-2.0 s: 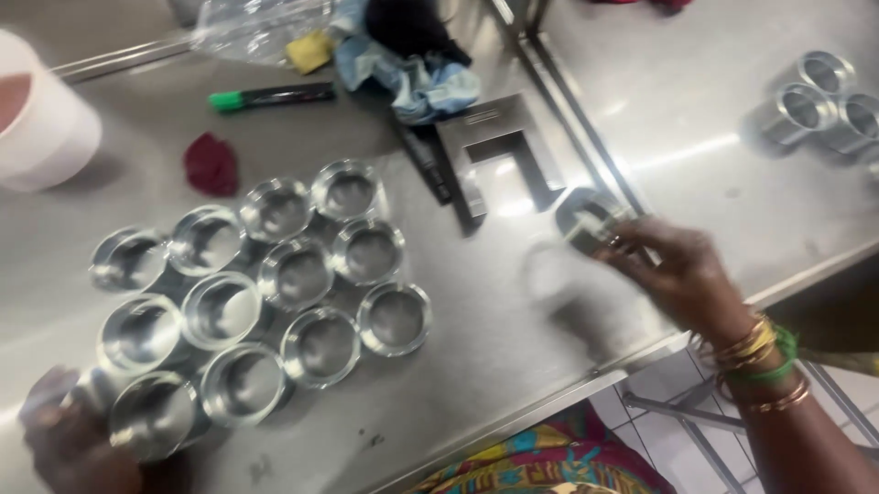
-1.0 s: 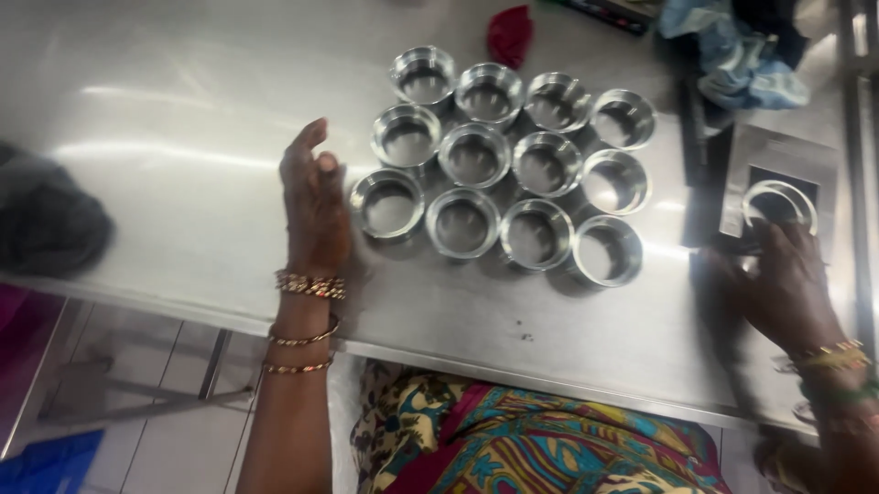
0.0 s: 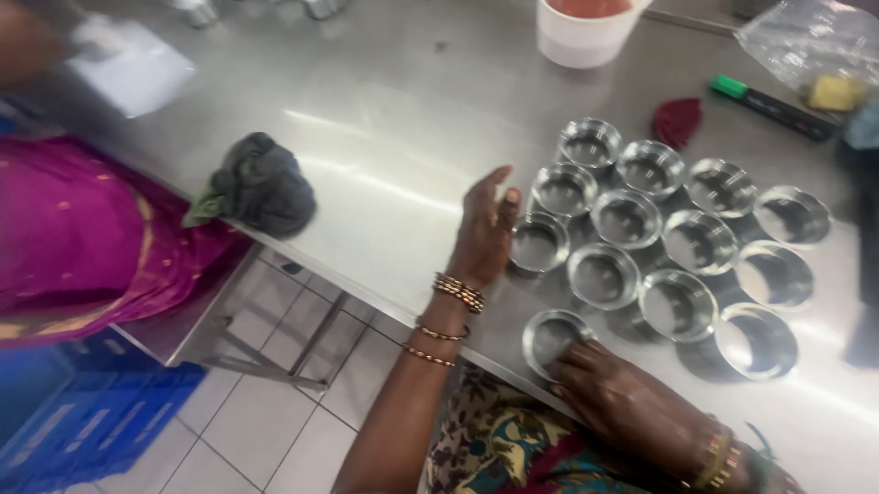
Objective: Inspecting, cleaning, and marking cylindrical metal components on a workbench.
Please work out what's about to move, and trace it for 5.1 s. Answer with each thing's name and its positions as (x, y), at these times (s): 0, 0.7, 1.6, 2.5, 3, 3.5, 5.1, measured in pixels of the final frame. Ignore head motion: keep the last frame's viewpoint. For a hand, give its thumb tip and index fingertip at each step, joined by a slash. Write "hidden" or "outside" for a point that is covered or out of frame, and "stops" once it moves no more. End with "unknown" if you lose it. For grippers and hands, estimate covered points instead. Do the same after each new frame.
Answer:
steel cylindrical sleeve: (558, 343) (495, 315) stops
steel cylindrical sleeve: outside outside outside (675, 426) (562, 357) stops
steel cylindrical sleeve: outside outside outside outside outside outside (681, 416)
left hand: (511, 193)/(502, 165) (499, 226)/(513, 206) (455, 201)/(486, 214) (466, 208)/(501, 213) unknown
right hand: (568, 398)/(547, 373) outside outside (689, 491)/(672, 456) outside outside (696, 480)/(680, 454)

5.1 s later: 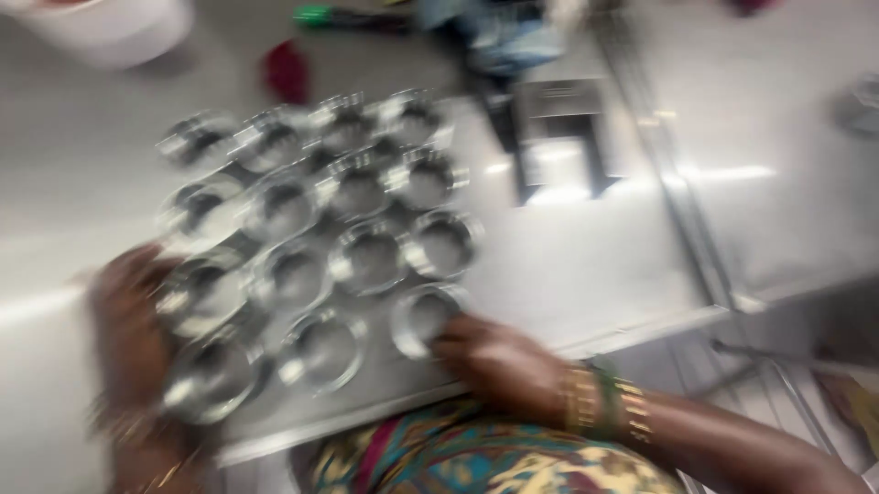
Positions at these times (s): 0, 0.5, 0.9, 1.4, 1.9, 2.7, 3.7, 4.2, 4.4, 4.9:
steel cylindrical sleeve: (427, 320) (389, 316) stops
steel cylindrical sleeve: (862, 107) (821, 126) (800, 136) (575, 182) (554, 143) (445, 301) (453, 310) stops
steel cylindrical sleeve: outside outside outside hidden hidden hidden hidden outside outside (571, 174)
right hand: (453, 367)/(436, 355) (830, 103)/outside (786, 142)/(791, 147) (566, 228)/(564, 216) (543, 182)/(548, 175) (452, 356)/(444, 337) (574, 213)/(581, 189) outside (863, 212)/(873, 215) (557, 219)/(560, 217)

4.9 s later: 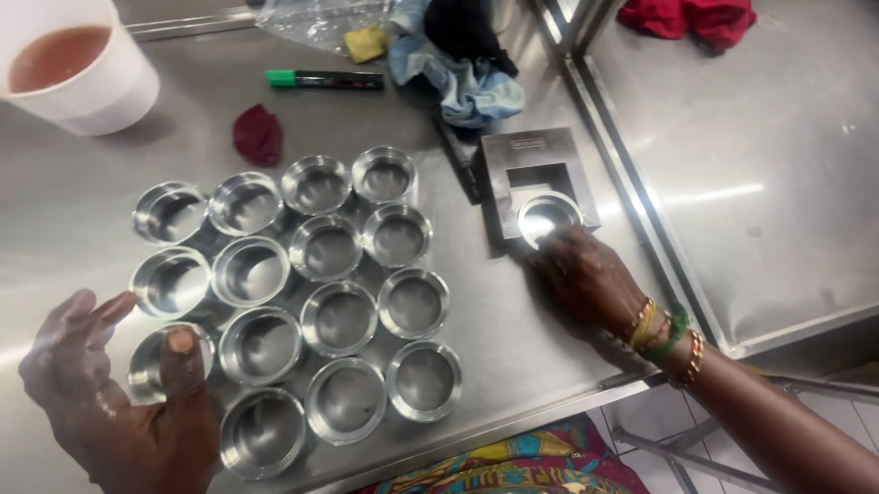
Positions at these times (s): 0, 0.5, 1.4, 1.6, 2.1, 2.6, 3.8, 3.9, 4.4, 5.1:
steel cylindrical sleeve: (549, 221) (548, 252) (541, 305) stops
black marker: (457, 161) (457, 161) (481, 255) (470, 284) (309, 231) (339, 219) (423, 342) (368, 400) (367, 401) (495, 376)
left hand: (185, 337)/(99, 320) (132, 366)/(49, 353) (360, 361)/(309, 283) (371, 392)/(354, 297) (39, 209)/(30, 214) (59, 228)/(37, 231) (46, 231)/(22, 233) (45, 222)/(22, 224) (36, 212)/(14, 221) (43, 221)/(23, 222)
right hand: (540, 265)/(543, 261) (533, 282)/(535, 274) (392, 319)/(385, 295) (363, 338)/(358, 331) (218, 262)/(196, 223) (268, 254)/(242, 214) (342, 357)/(317, 317) (303, 417)/(270, 377) (284, 439)/(248, 407) (424, 381)/(403, 340)

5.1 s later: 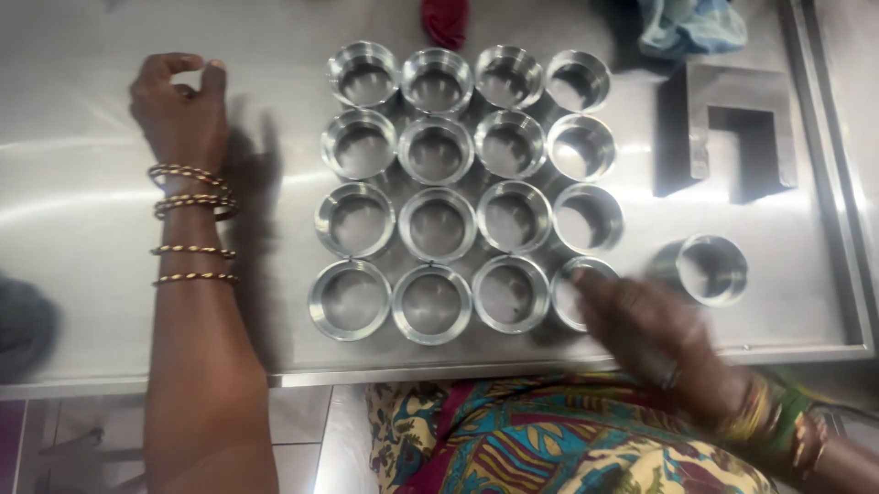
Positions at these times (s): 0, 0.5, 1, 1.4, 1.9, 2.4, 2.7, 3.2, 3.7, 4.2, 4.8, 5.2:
black marker: (635, 336) (785, 297) (814, 421) (806, 284) (639, 305) (598, 173) (580, 118) (606, 72) (629, 30) stops
green marker with black barrel: outside outside outside outside outside outside outside outside (609, 204) (583, 155) (434, 112) (518, 74)
green marker cap: outside outside outside outside outside outside outside outside (510, 248) (158, 88) (232, 96) (233, 90)
left hand: (213, 70)/(196, 67) (204, 101)/(194, 97) (335, 57)/(346, 44) (690, 240)/(696, 126) (634, 272)/(606, 204) (559, 361)/(588, 290) (441, 142)/(371, 32) (304, 135)/(183, 34) (532, 249)/(513, 225) (215, 55)/(220, 102) (253, 67)/(244, 110) (255, 64)/(245, 103)
right hand: (567, 320)/(560, 274) (738, 294)/(745, 248) (773, 389)/(803, 355) (747, 241)/(710, 244) (607, 315)/(590, 275) (551, 350)/(534, 334) (607, 151)/(596, 133) outside (583, 211)/(561, 200) (531, 165)/(524, 135) (406, 108)/(394, 65) (483, 95)/(477, 45)

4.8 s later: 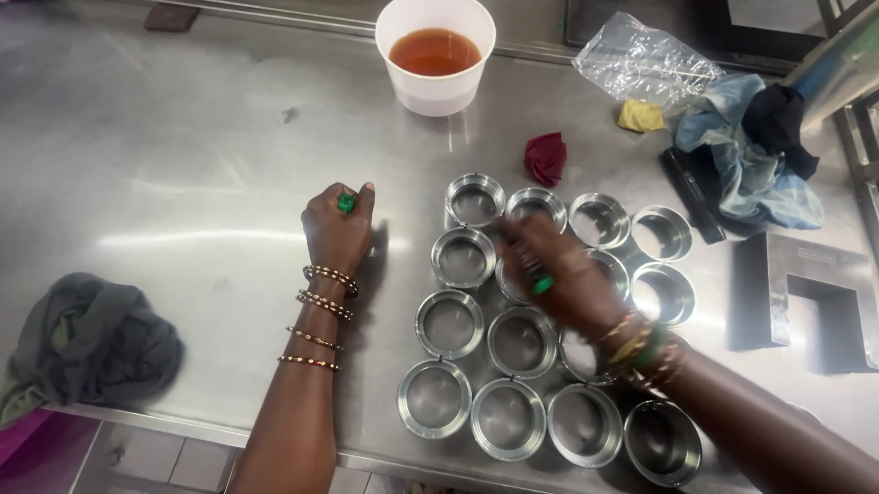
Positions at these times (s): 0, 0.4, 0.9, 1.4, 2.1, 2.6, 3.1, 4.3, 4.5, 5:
green marker with black barrel: (525, 257) (604, 239) (518, 197) (635, 222) (645, 238) (669, 299) (723, 247) (484, 347) (492, 379) (568, 349)
right hand: (499, 246)/(495, 212) (567, 246)/(567, 207) (502, 206)/(505, 163) (603, 227)/(609, 189) (614, 244)/(619, 207) (637, 285)/(644, 237) (677, 255)/(684, 217) (462, 351)/(454, 304) (481, 381)/(467, 327) (541, 361)/(534, 312)

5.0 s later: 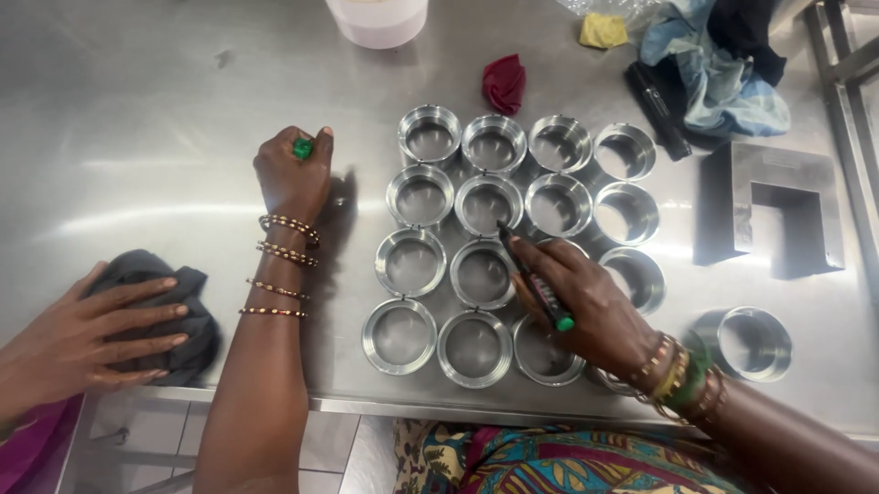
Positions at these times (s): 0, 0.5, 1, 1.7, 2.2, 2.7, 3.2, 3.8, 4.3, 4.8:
green marker with black barrel: (537, 283) (609, 333) (651, 306) (649, 401) (467, 430) (554, 470) (624, 456) (706, 467) (840, 458) (852, 433)
green marker cap: (302, 148) (303, 150) (307, 155) (300, 141) (289, 130) (301, 123) (299, 130) (295, 134) (286, 143) hidden
left hand: (329, 132)/(312, 165) (331, 132)/(314, 160) (333, 137)/(319, 162) (323, 125)/(309, 149) (309, 111)/(302, 135) (318, 104)/(308, 121) (319, 115)/(306, 136) (312, 126)/(304, 139) (306, 142)/(301, 151) unknown
right hand: (513, 300)/(504, 252) (592, 333)/(583, 283) (624, 310)/(625, 259) (609, 392)/(600, 342) (452, 457)/(425, 390) (543, 473)/(514, 426) (611, 456)/(592, 407) (689, 466)/(685, 408) (800, 456)/(821, 407) (800, 408)/(823, 362)

